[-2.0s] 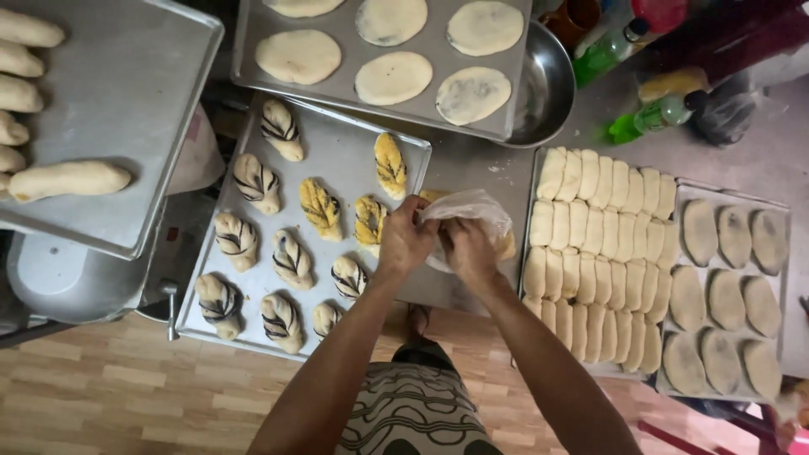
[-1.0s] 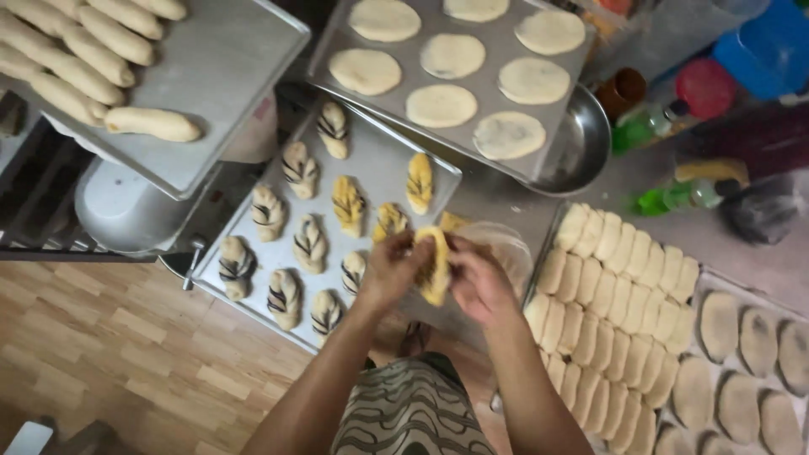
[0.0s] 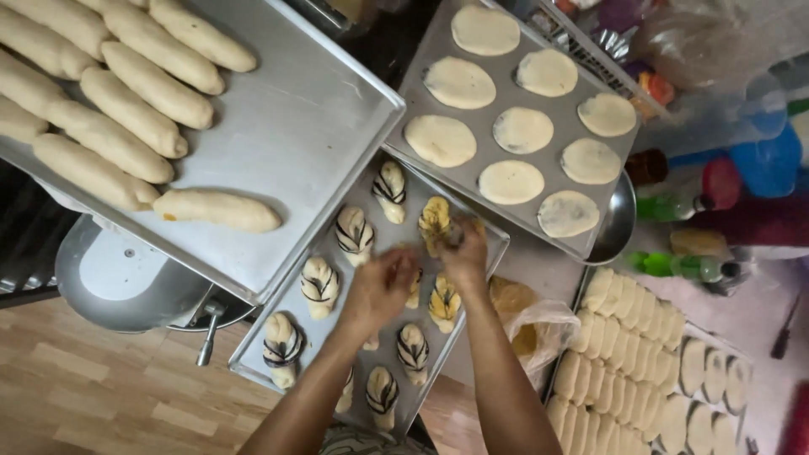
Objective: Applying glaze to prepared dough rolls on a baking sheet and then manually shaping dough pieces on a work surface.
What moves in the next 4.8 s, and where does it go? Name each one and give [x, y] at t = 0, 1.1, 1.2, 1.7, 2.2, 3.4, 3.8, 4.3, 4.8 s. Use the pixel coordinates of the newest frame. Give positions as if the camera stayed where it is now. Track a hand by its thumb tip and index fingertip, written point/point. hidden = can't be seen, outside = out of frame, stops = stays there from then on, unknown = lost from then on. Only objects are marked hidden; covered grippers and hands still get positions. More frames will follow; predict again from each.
twisted chocolate-striped dough roll: [391, 190] [384, 188] [404, 199] [564, 357] [531, 334] [554, 351] [493, 320] [400, 192] [396, 200]
twisted chocolate-striped dough roll: [355, 234] [355, 234] [355, 234] [355, 234] [355, 234] [355, 234] [355, 234] [361, 246] [368, 259]
left hand: [407, 265]/[421, 263] [365, 318]/[376, 305] [368, 312]/[372, 298] [535, 342]/[523, 308] [539, 333]/[538, 322] [547, 351]/[534, 314] [495, 315]/[488, 297] [403, 184]/[400, 169] [380, 243]/[374, 206]
right hand: [439, 237]/[451, 219] [383, 195]/[392, 195] [405, 206]/[420, 208] [568, 369]/[576, 348] [547, 346]/[540, 333] [580, 358]/[563, 345] [507, 329]/[507, 308] [406, 220]/[420, 202] [384, 299]/[385, 280]

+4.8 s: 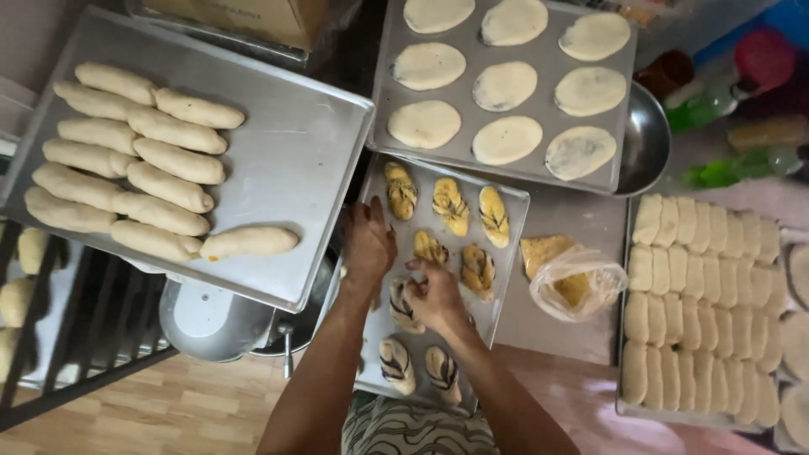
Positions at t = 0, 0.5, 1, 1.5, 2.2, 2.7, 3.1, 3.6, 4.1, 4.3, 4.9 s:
twisted chocolate-striped dough roll: [386, 250] [391, 261] [600, 300] [583, 294] [564, 287] [581, 295] [606, 313] hidden hidden hidden [583, 300]
left hand: [390, 233]/[375, 201] [399, 269]/[395, 258] [591, 277]/[562, 242] [562, 272]/[558, 259] [559, 282]/[556, 268] [570, 280]/[561, 270] [593, 300]/[567, 265] [559, 285]/[550, 283] [615, 317]/[616, 303] [598, 309]/[590, 289] [550, 291]/[543, 283]
right hand: [410, 283]/[407, 265] [459, 315]/[457, 287] [602, 299]/[600, 284] [560, 294]/[558, 278] [556, 292]/[570, 271] [584, 273]/[575, 267] [612, 304]/[603, 283] [551, 296]/[542, 270] [552, 267]/[555, 266] [561, 278]/[563, 267] [575, 283]/[570, 275]

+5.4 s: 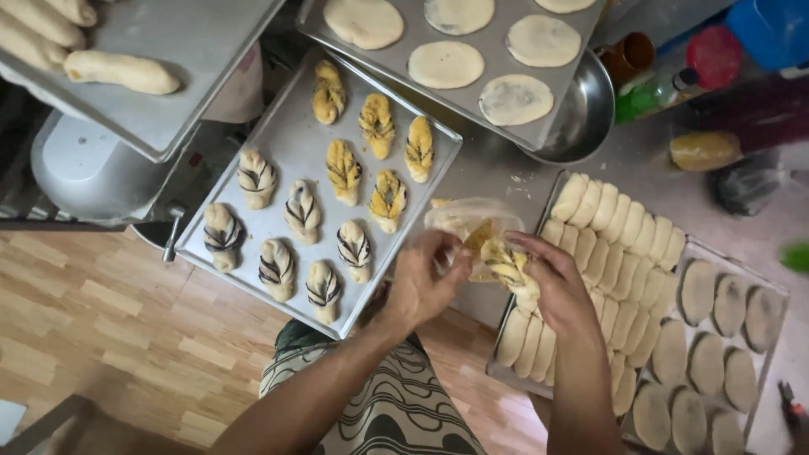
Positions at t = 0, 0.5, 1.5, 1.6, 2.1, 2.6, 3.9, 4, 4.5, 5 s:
twisted chocolate-striped dough roll: [509, 269] [339, 184] [300, 139] [298, 139] [300, 133] [298, 131] [301, 139] stops
twisted chocolate-striped dough roll: [302, 211] [302, 211] [302, 211] [302, 211] [302, 211] [302, 211] [307, 214] [308, 216] [399, 243] [582, 309]
left hand: [470, 252]/[460, 243] [317, 152]/[323, 143] [287, 134]/[291, 84] [297, 134]/[296, 90] [298, 120]/[304, 95] [272, 140]/[289, 132] [286, 201]/[299, 189] [288, 212]/[295, 198] [400, 214]/[423, 204] [502, 262]/[500, 257]
right hand: [520, 268]/[508, 232] [332, 198]/[352, 184] [305, 123]/[309, 126] [307, 125]/[308, 129] [304, 151]/[316, 141] [299, 165]/[310, 146] [294, 228]/[322, 209] [294, 227]/[319, 209] [392, 249]/[406, 234] [594, 316]/[597, 302]

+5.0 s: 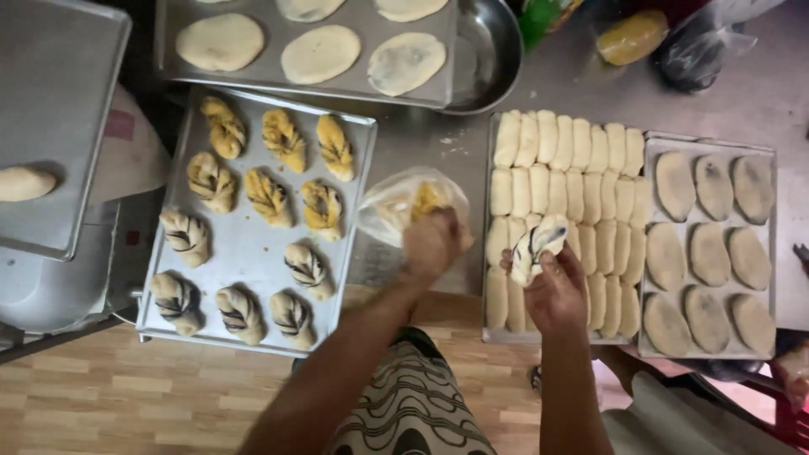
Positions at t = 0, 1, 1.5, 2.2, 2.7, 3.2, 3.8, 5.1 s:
clear plastic bag of yellow crumbs: [412, 207] [422, 223] [437, 221] [419, 229] [422, 241] [423, 264] [409, 243] [409, 243]
twisted chocolate-striped dough roll: [538, 248] [460, 244] [430, 227] [416, 233] [413, 240] [426, 247] [417, 258] [248, 243]
left hand: [455, 228]/[452, 223] [415, 249]/[375, 213] [394, 210]/[389, 198] [382, 224]/[379, 211] [382, 231]/[378, 217] [398, 233]/[394, 217] [347, 287]/[321, 231] [137, 265]/[155, 260]
right hand: [545, 253]/[545, 237] [458, 246]/[464, 220] [434, 234]/[432, 216] [419, 235]/[425, 219] [415, 253]/[412, 236] [429, 222]/[421, 229] [413, 278]/[412, 251] [280, 280]/[301, 258]

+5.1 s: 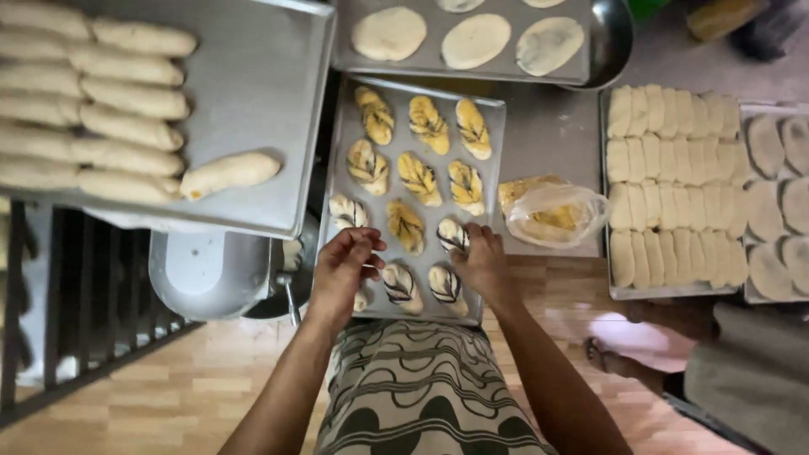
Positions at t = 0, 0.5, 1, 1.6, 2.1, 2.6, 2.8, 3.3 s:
clear plastic bag of yellow crumbs: [554, 212] [554, 212] [551, 214] [560, 209] [558, 211] [559, 216] [571, 212] [558, 211]
twisted chocolate-striped dough roll: [454, 236] [451, 247] [575, 230] [538, 218] [538, 218] [538, 218] [549, 221] [580, 229]
left hand: [371, 242]/[380, 238] [461, 251]/[467, 248] [535, 219]/[519, 191] [546, 199]/[542, 199] [550, 200]/[546, 196] [552, 206]/[553, 203] [572, 203]/[573, 200] [554, 192]/[552, 191]
right hand: [454, 256]/[466, 235] [445, 249]/[454, 242] [583, 229]/[596, 224] [545, 236]/[538, 217] [538, 238]/[538, 231] [541, 223]/[546, 200] [537, 220]/[538, 201] [607, 216]/[591, 207]

